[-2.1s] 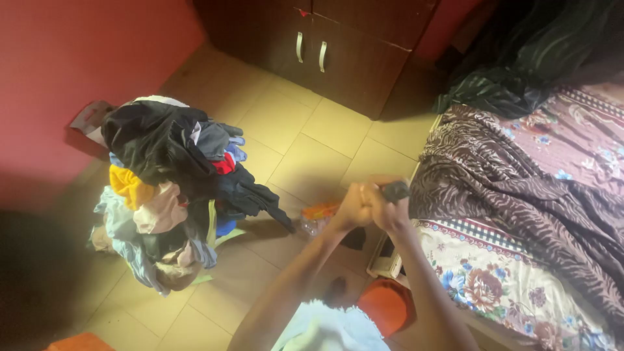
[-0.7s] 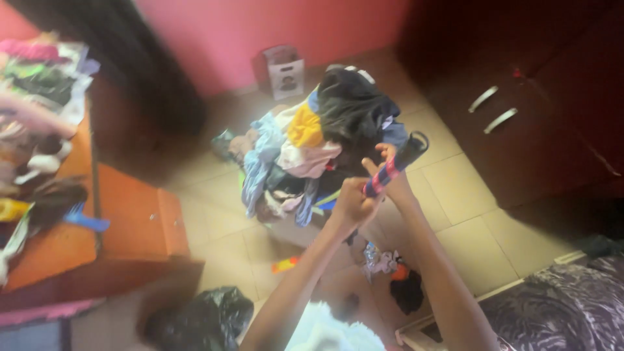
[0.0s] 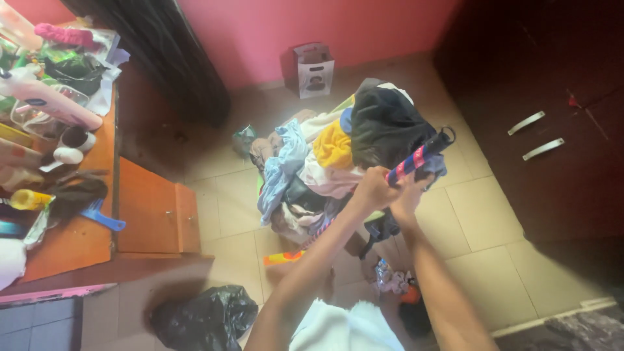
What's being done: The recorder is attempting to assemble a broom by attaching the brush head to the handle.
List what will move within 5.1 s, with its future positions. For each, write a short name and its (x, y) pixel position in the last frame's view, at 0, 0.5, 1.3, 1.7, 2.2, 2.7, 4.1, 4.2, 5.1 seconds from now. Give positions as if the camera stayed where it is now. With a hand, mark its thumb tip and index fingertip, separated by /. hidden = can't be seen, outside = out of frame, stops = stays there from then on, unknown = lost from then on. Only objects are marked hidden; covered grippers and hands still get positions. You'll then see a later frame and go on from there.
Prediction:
broom with striped handle and orange head: (375, 189) (379, 154) (383, 92) (339, 121) (326, 108) (370, 83) (408, 54) (411, 55) (405, 48)
green laundry basket piled with clothes: (341, 161) (350, 135) (357, 91) (371, 91) (374, 81) (377, 74) (397, 52) (399, 49) (413, 32)
left hand: (403, 183)/(394, 189) (398, 152)/(390, 157) (396, 90)/(394, 94) (371, 99)/(367, 101) (361, 89)/(357, 95) (384, 78)/(381, 82) (408, 63)/(415, 31) (409, 66)/(419, 32) (407, 52)/(418, 22)
right hand: (390, 179)/(415, 160) (396, 163)/(435, 137) (410, 99)/(439, 74) (434, 85)/(454, 53) (418, 88)/(452, 69) (403, 67)/(425, 54) (400, 77)/(423, 53) (405, 76)/(427, 52) (426, 38)/(437, 32)

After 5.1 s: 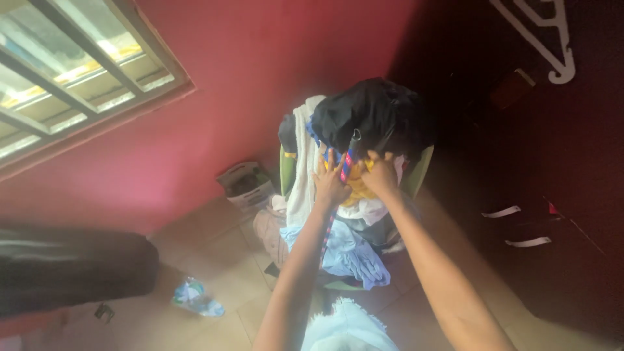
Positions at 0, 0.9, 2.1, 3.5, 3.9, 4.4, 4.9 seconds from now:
broom with striped handle and orange head: (341, 183) (262, 260) outside outside outside outside outside
green laundry basket piled with clothes: (346, 185) (325, 198) (325, 198) (325, 198) (325, 198) hidden hidden
left hand: (344, 187)/(346, 152) (280, 241)/(283, 244) (15, 295)/(30, 296) outside outside (7, 303)/(9, 307) outside
right hand: (360, 163)/(370, 150) (227, 220)/(247, 233) outside outside outside outside outside

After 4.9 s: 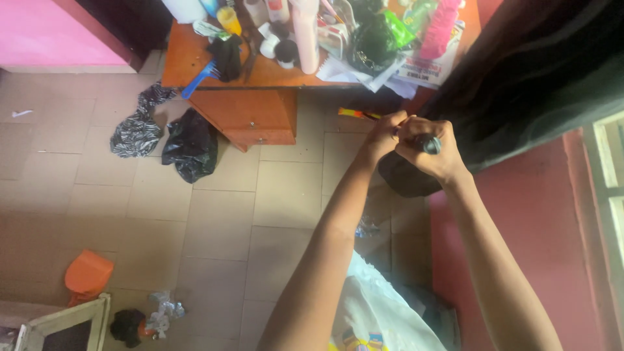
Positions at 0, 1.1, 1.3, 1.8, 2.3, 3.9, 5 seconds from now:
broom with striped handle and orange head: (398, 130) (396, 130) (397, 131) (396, 124) (413, 131) (426, 149) (415, 182)
black curtain: (517, 83) (517, 83) (517, 83) (517, 83) (517, 83) (601, 62) (442, 137)
left hand: (412, 127)/(403, 129) (409, 130)/(412, 124) (406, 130)/(411, 122) (400, 132)/(408, 115) (423, 140)/(417, 140) (456, 160)/(444, 156) (428, 203)/(422, 197)
right hand: (400, 146)/(402, 140) (403, 128)/(403, 136) (405, 141)/(406, 146) (395, 128)/(394, 124) (422, 131)/(420, 139) (483, 114)/(486, 119) (418, 178)/(420, 198)

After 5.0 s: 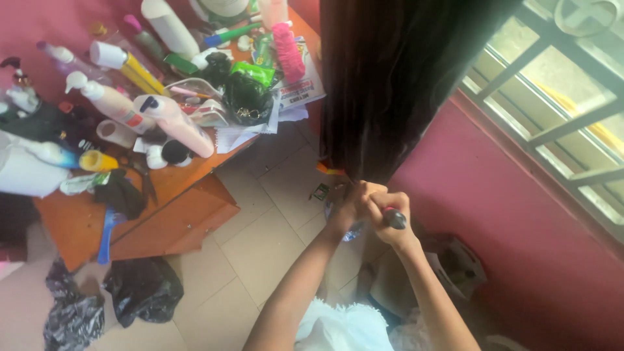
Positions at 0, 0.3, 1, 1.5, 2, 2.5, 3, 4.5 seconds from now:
broom with striped handle and orange head: (363, 195) (382, 198) (377, 223) (398, 304) (378, 284) outside (329, 348) (275, 174)
crumpled clear and blue plastic wrapper: (351, 230) (351, 230) (351, 230) (351, 230) (312, 299) (275, 286) stops
small green sachet: (320, 192) (320, 192) (317, 213) (303, 257) stops
left hand: (385, 197)/(377, 196) (396, 193)/(397, 191) (388, 232)/(386, 224) (433, 320)/(428, 305) (396, 290)/(389, 276) outside outside/(368, 345) (306, 166)/(304, 160)
right hand: (364, 199)/(379, 214) (394, 191)/(396, 209) (389, 223)/(389, 238) outside (399, 295)/(398, 306) outside outside (277, 179)/(289, 185)

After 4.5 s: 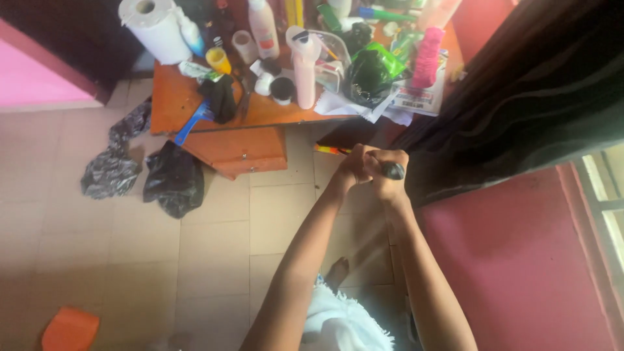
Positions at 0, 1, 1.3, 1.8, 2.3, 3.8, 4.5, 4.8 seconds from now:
broom with striped handle and orange head: (361, 159) (376, 181) (386, 201) (386, 160) (367, 132) (379, 174) (385, 215) (395, 195)
left hand: (382, 170)/(382, 164) (398, 186)/(391, 180) (408, 205)/(402, 198) (409, 174)/(402, 157) (378, 125)/(373, 127) (401, 170)/(388, 175) (411, 215)/(408, 211) (424, 203)/(414, 198)
right hand: (371, 163)/(375, 174) (388, 188)/(390, 194) (398, 207)/(395, 209) (408, 177)/(409, 177) (366, 132)/(362, 130) (396, 188)/(387, 189) (416, 212)/(410, 215) (442, 202)/(444, 227)

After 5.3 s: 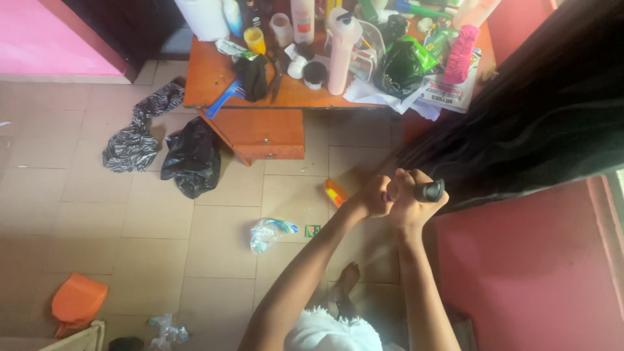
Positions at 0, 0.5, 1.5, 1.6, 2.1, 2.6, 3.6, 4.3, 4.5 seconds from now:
broom with striped handle and orange head: (382, 195) (385, 191) (383, 150) (381, 162) (322, 178) (293, 220) (295, 226) (290, 198) (297, 173)
left hand: (392, 199)/(388, 200) (419, 206)/(413, 199) (405, 156)/(397, 157) (403, 163)/(393, 166) (349, 175)/(343, 173) (326, 221)/(319, 222) (319, 245)/(314, 251) (321, 187)/(312, 193) (325, 167)/(320, 170)
right hand: (403, 171)/(408, 196) (455, 166)/(461, 199) (406, 140)/(400, 140) (409, 147)/(400, 147) (333, 179)/(328, 180) (306, 243)/(306, 251) (311, 284)/(307, 286) (303, 195)/(308, 210) (302, 170)/(301, 181)

